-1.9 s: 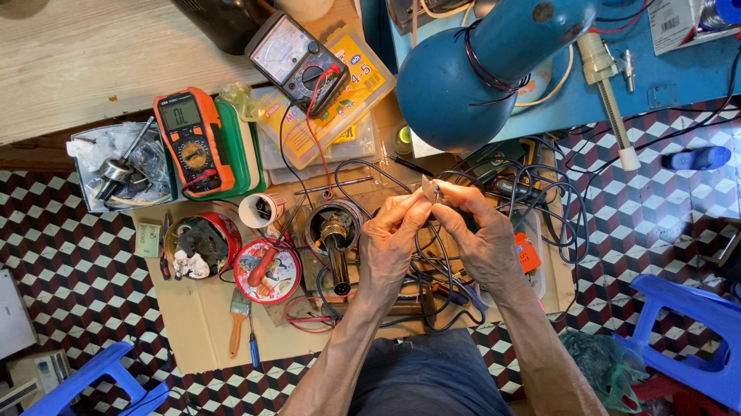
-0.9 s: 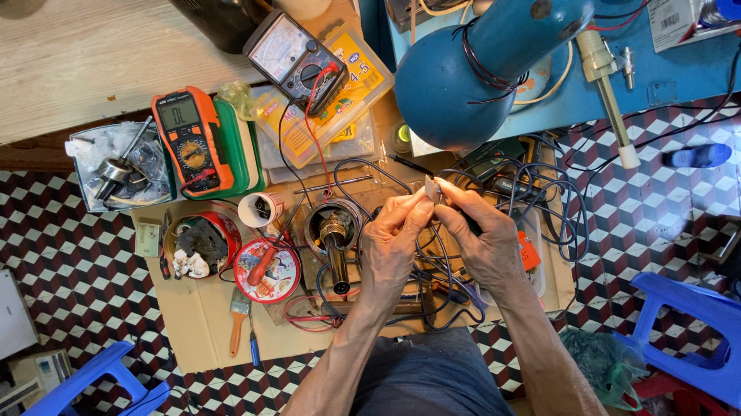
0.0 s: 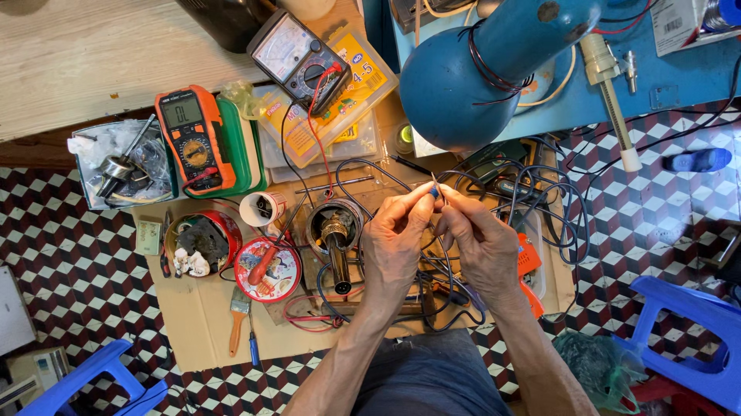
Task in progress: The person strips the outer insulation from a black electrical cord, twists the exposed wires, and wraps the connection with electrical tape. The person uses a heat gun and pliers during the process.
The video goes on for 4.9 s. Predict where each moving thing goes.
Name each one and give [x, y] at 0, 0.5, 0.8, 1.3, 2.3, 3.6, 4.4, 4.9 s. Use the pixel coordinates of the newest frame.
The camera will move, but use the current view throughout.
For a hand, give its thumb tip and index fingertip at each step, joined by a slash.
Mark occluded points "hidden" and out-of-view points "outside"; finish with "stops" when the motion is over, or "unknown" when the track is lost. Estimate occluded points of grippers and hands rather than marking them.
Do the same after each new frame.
green-handled utility knife: [449, 210] [463, 240] [463, 242] [459, 242] [462, 243] [470, 220] [487, 220] [604, 260]
blue ribbed plug sleeve: [434, 193] [436, 193] [434, 195] [434, 191] [409, 203] [433, 199] [454, 218] [452, 206]
left hand: [428, 202]/[430, 185] [425, 197]/[438, 189] [422, 194]/[438, 194] [427, 196]/[438, 190] [431, 196]/[435, 188] [427, 203]/[438, 182] [447, 220]/[449, 177] [442, 210]/[444, 187]
right hand: [447, 214]/[441, 193] [466, 203]/[445, 191] [465, 200]/[444, 188] [462, 212]/[442, 191] [460, 214]/[445, 189] [439, 212]/[447, 195] [463, 210]/[465, 211] [623, 220]/[608, 226]

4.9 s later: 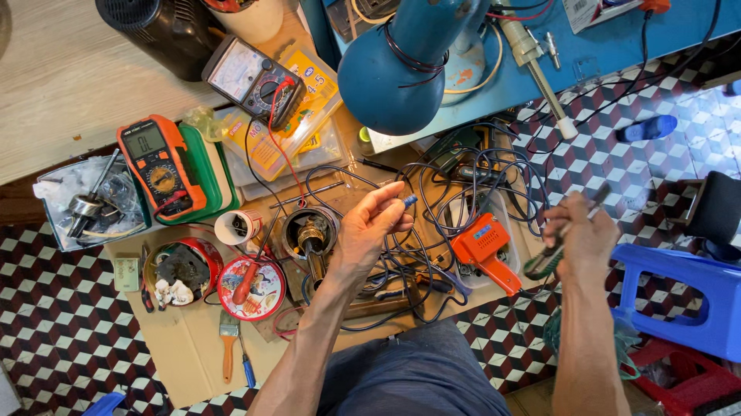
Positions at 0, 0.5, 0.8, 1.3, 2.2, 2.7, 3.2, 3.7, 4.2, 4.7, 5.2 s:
green-handled utility knife: [562, 236] [435, 210] [424, 209] [403, 206] [408, 210] stops
blue ribbed plug sleeve: [409, 201] [385, 188] [370, 181] [373, 188] [375, 188] [377, 185] [379, 186] [386, 184] stops
left hand: [398, 205]/[400, 184] [375, 195]/[381, 178] [360, 190]/[368, 177] [372, 193]/[376, 178] [375, 197]/[377, 179] [372, 195]/[375, 177] [377, 196]/[379, 180] [375, 195]/[388, 181] [374, 195]/[380, 183] stops
right hand: [572, 196]/[561, 203] [427, 202]/[428, 207] [396, 207]/[400, 207] [393, 210]/[396, 172] [386, 208]/[386, 177] [385, 208]/[383, 176] [383, 206]/[384, 176] [394, 208]/[396, 177] stops

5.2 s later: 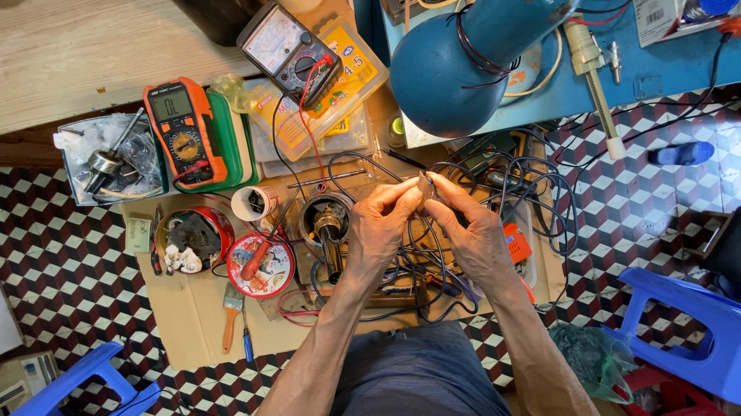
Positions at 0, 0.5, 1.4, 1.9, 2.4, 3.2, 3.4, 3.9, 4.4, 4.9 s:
green-handled utility knife: [452, 213] [455, 212] [460, 225] [454, 216] [452, 215] [452, 218] [452, 218] [452, 213] stops
right hand: [430, 207]/[431, 177] [432, 207]/[433, 182] [453, 194]/[445, 177] [432, 212]/[434, 178] [432, 211]/[434, 181] [433, 214]/[433, 178] [434, 212]/[432, 180] [431, 205]/[434, 179] stops

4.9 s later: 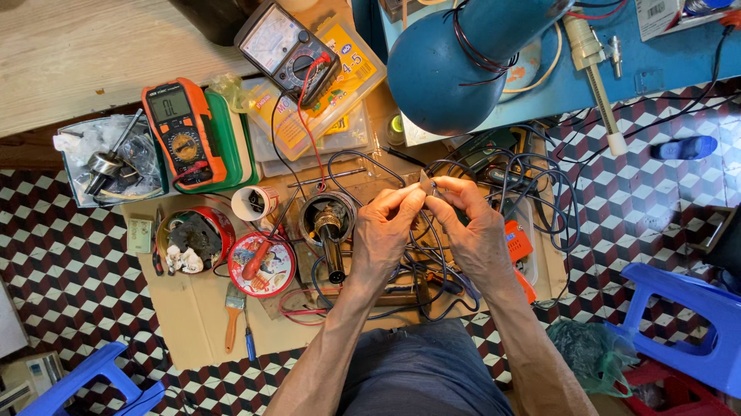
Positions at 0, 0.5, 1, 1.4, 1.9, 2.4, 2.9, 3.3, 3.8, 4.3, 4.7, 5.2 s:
green-handled utility knife: [456, 213] [435, 191] [446, 198] [461, 231] [465, 225] [476, 235] [456, 221] [458, 221] [449, 212] [446, 212] [446, 216] [524, 264]
blue ribbed plug sleeve: [431, 190] [424, 203] [439, 190] [434, 200] [435, 189] [431, 187] [426, 188] [426, 189] [419, 180] [419, 181] [416, 185] [347, 218]
left hand: [419, 196]/[421, 185] [418, 190]/[431, 202] [429, 196]/[436, 190] [426, 195]/[439, 189] [427, 199]/[435, 188] [424, 197]/[431, 190] [418, 199]/[423, 187] [417, 199]/[421, 190] [411, 193]/[416, 178] [412, 195]/[413, 179] [405, 196]/[411, 182] [339, 226]/[348, 209]
right hand: [432, 202]/[436, 182] [436, 205]/[439, 181] [450, 201]/[444, 187] [459, 195]/[453, 180] [447, 190]/[439, 189] [464, 195]/[457, 169] [435, 218]/[434, 180] [437, 220]/[437, 185] [425, 206]/[427, 174] [420, 204]/[423, 174] [422, 211]/[422, 176] [533, 219]/[507, 207]

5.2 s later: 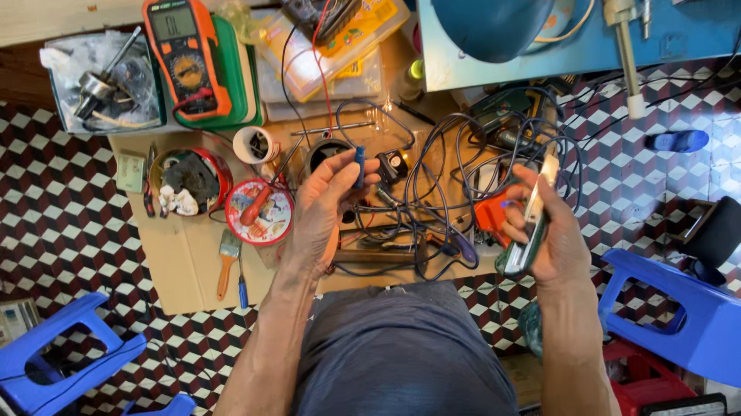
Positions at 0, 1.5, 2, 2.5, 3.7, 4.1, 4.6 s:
green-handled utility knife: [531, 225] [488, 236] [493, 228] [507, 205] [486, 209] [462, 223] [454, 225]
blue ribbed plug sleeve: [359, 165] [407, 239] [455, 204] [477, 177] [456, 184] [427, 204] [423, 208]
left hand: [350, 171]/[359, 157] [413, 244]/[405, 232] [391, 211]/[384, 210] [384, 197]/[378, 204] [383, 205]/[382, 201] [387, 209]/[394, 194] [394, 205]/[400, 193]
right hand: [545, 179]/[518, 170] [456, 214]/[454, 223] [462, 213]/[457, 207] [489, 178]/[474, 173] [467, 182]/[456, 181] [435, 205]/[431, 203] [430, 205]/[424, 206]

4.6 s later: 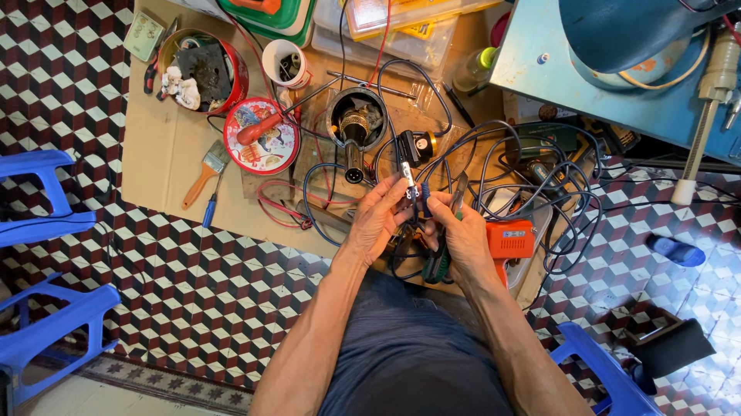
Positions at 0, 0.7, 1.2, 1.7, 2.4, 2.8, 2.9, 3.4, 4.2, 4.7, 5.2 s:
green-handled utility knife: [447, 230] [446, 231] [445, 235] [463, 228] [512, 195] [509, 189] [510, 189] [510, 190] [501, 198] [498, 190] [524, 156]
blue ribbed plug sleeve: [425, 200] [423, 204] [424, 204] [445, 196] [501, 161] [501, 155] [501, 154] [497, 157] [492, 163] [494, 140] [488, 121]
metal plug on black cable: [408, 179] [408, 176] [409, 174] [431, 162] [504, 115] [503, 107] [503, 106] [500, 110] [412, 168] hidden hidden
left hand: [399, 183]/[409, 176] [399, 181]/[409, 174] [400, 180]/[408, 172] [422, 170]/[428, 163] [491, 122]/[494, 119] [490, 116]/[494, 113] [490, 116]/[494, 113] [487, 119]/[489, 116] [407, 178]/[403, 173] [492, 147]/[493, 140] [484, 127]/[486, 115]
right hand: [434, 200]/[426, 199] [433, 203]/[422, 201] [435, 201]/[421, 204] [454, 193]/[435, 201] [516, 163]/[499, 156] [515, 156]/[496, 148] [514, 156]/[496, 149] [510, 156]/[494, 152] [507, 166]/[489, 157] [508, 152]/[493, 147] [511, 142]/[515, 109]

